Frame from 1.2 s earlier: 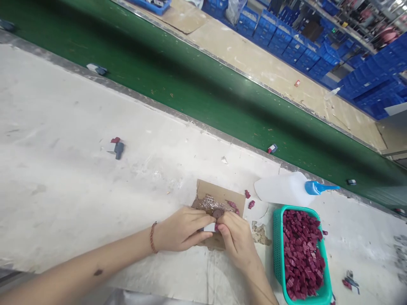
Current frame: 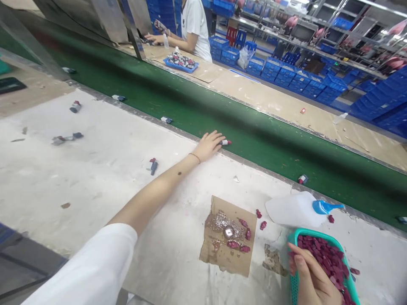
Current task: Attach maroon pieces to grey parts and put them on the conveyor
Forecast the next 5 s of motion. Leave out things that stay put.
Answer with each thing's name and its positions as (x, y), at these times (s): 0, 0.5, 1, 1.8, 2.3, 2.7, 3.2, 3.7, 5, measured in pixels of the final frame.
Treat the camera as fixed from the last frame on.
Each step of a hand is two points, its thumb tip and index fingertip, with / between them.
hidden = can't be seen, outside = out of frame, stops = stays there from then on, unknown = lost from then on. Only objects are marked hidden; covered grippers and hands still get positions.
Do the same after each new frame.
grey plastic part: (224, 142) (307, 182) stops
grey plastic part: (167, 120) (179, 126) (180, 126) (209, 211) (214, 219) (216, 224) (218, 227) (230, 220) (239, 150)
grey plastic part: (118, 97) (118, 97) (118, 97) (118, 97) (118, 97) (118, 97) (118, 97) (118, 97) (195, 132)
maroon plastic piece: (229, 142) (281, 166) (281, 166) (281, 166) (281, 166) (281, 166) (281, 166) (281, 166) hidden
maroon plastic piece: hidden (234, 231) (226, 231) (239, 222) (233, 235) (228, 235) (225, 238) (220, 216) (290, 176)
left hand: (220, 145)/(225, 138) (181, 127)/(181, 121) (179, 119)/(183, 122) (221, 217)/(225, 210) (216, 222)/(207, 244) (220, 231)/(207, 247) (220, 236)/(207, 247) (216, 221)/(222, 214) (198, 133)/(199, 131)
right hand: (293, 253)/(286, 249) (234, 228)/(231, 234) (230, 233)/(226, 241) (241, 219)/(237, 221) (238, 233)/(233, 232) (231, 232)/(227, 232) (226, 237)/(220, 240) (298, 260)/(293, 249) (269, 237)/(262, 251)

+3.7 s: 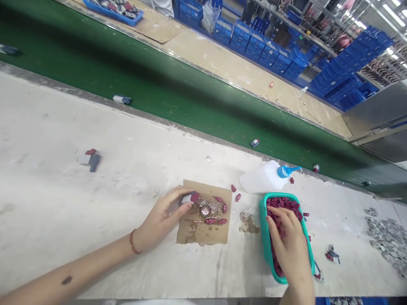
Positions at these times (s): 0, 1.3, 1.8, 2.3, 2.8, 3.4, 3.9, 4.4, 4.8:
grey plastic part: (187, 199) (274, 147) stops
grey plastic part: (122, 100) (151, 107) (170, 164) (176, 188) (187, 199) (189, 202) (190, 208) (201, 194) (208, 127)
maroon plastic piece: (195, 197) (278, 152) stops
maroon plastic piece: hidden (233, 214) (196, 207) (199, 204) (204, 205) (199, 207) (199, 213) (206, 194) (215, 127)
left hand: (190, 201)/(196, 193) (157, 109)/(158, 106) (189, 165)/(189, 159) (196, 203)/(198, 189) (197, 210)/(199, 212) (198, 215)/(199, 213) (197, 219)/(193, 221) (193, 202)/(200, 197) (195, 132)/(200, 125)
right hand: (267, 217)/(264, 209) (242, 205)/(237, 218) (203, 203)/(206, 214) (205, 204)/(207, 216) (212, 199)/(212, 211) (205, 202)/(207, 216) (204, 209)/(203, 226) (259, 211)/(254, 216) (271, 220)/(269, 227)

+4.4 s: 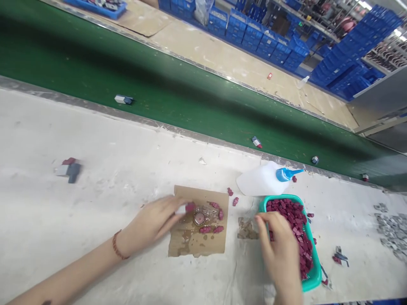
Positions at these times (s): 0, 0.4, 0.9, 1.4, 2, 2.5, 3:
grey plastic part: (181, 209) (190, 126) (185, 124) stops
grey plastic part: (124, 100) (124, 100) (149, 106) (166, 161) (166, 199) (174, 208) (180, 215)
maroon plastic piece: (190, 207) (197, 126) (190, 129) stops
maroon plastic piece: hidden hidden (282, 228) (212, 209) (195, 215) (205, 211) (197, 214)
left hand: (182, 211)/(192, 204) (185, 132)/(192, 124) (153, 111)/(155, 104) (176, 163)/(180, 151) (187, 207)/(194, 192) (188, 209)/(195, 210) (189, 214)/(188, 226)
right hand: (257, 218)/(253, 223) (272, 225)/(270, 231) (290, 224)/(284, 221) (215, 205)/(216, 212) (199, 214)/(199, 223) (209, 210)/(207, 216) (204, 211)/(198, 217)

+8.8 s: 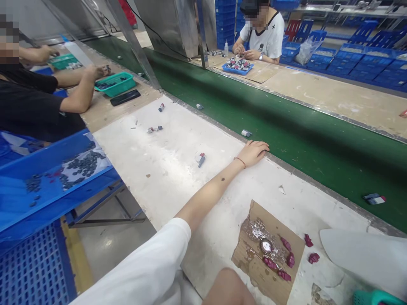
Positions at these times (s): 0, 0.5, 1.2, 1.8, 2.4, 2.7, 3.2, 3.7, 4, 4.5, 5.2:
grey plastic part: (246, 134) (253, 137) (263, 141) (260, 147) (258, 146) (260, 154) (264, 157) (266, 202) (262, 219) (260, 221) (259, 229)
maroon plastic piece: hidden hidden hidden hidden hidden outside outside (293, 253) (283, 245) (267, 246) (268, 245)
left hand: (264, 152)/(270, 153) (261, 151)/(265, 144) (259, 148)/(265, 142) (264, 147)/(264, 145) (256, 143)/(257, 138) (263, 152)/(265, 152) (269, 159)/(266, 158) (272, 208)/(270, 204) (266, 222)/(263, 216) (262, 224)/(259, 219) (263, 242)/(256, 230)

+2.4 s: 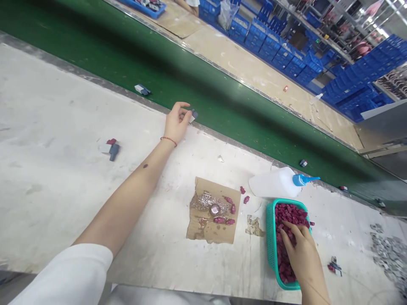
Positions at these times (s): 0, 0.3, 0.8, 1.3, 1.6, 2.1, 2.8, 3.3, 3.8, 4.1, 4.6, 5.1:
grey plastic part: (192, 115) (195, 124) (199, 126) (205, 171) (204, 188) (202, 190) (204, 197) (207, 207) (207, 208) (208, 214) (217, 208) (237, 129)
maroon plastic piece: hidden (280, 229) (265, 217) (232, 202) (226, 199) (214, 206) (215, 204) (218, 206) (214, 207) (217, 214) (231, 211) (238, 167)
left hand: (189, 113)/(190, 106) (199, 122)/(201, 122) (206, 128)/(203, 128) (213, 174)/(212, 171) (210, 188)/(208, 183) (207, 191)/(205, 188) (211, 204)/(205, 197) (212, 213)/(211, 212) (211, 212)/(213, 211) (210, 218)/(210, 219) (211, 207)/(213, 205) (231, 132)/(231, 126)
right hand: (283, 228)/(280, 224) (277, 226)/(278, 229) (268, 213)/(263, 211) (234, 195)/(226, 199) (227, 200)/(220, 199) (219, 208)/(214, 213) (220, 207)/(216, 211) (224, 205)/(220, 208) (218, 208)/(213, 212) (217, 216)/(214, 228) (262, 233)/(255, 228) (290, 242)/(285, 238)

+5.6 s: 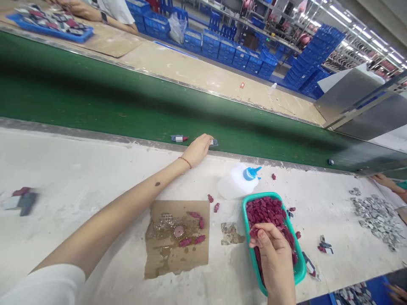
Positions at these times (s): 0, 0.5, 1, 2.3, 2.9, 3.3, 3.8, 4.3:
grey plastic part: (213, 142) (176, 194) (168, 213) (163, 244) (162, 252) (158, 252) (158, 189) (166, 132)
maroon plastic piece: (254, 233) (189, 225) (176, 226) (163, 236) (166, 249) (168, 249) (170, 190) (174, 136)
left hand: (210, 142)/(214, 145) (163, 194)/(164, 193) (154, 215)/(154, 207) (151, 233)/(158, 245) (159, 250)/(160, 260) (155, 251)/(165, 249) (159, 191)/(164, 185) (153, 131)/(157, 125)
right hand: (257, 227)/(253, 228) (185, 225)/(184, 227) (176, 224)/(176, 235) (168, 236)/(160, 246) (164, 244)/(170, 261) (184, 233)/(184, 246) (252, 226)/(250, 225) (252, 224)/(251, 219)

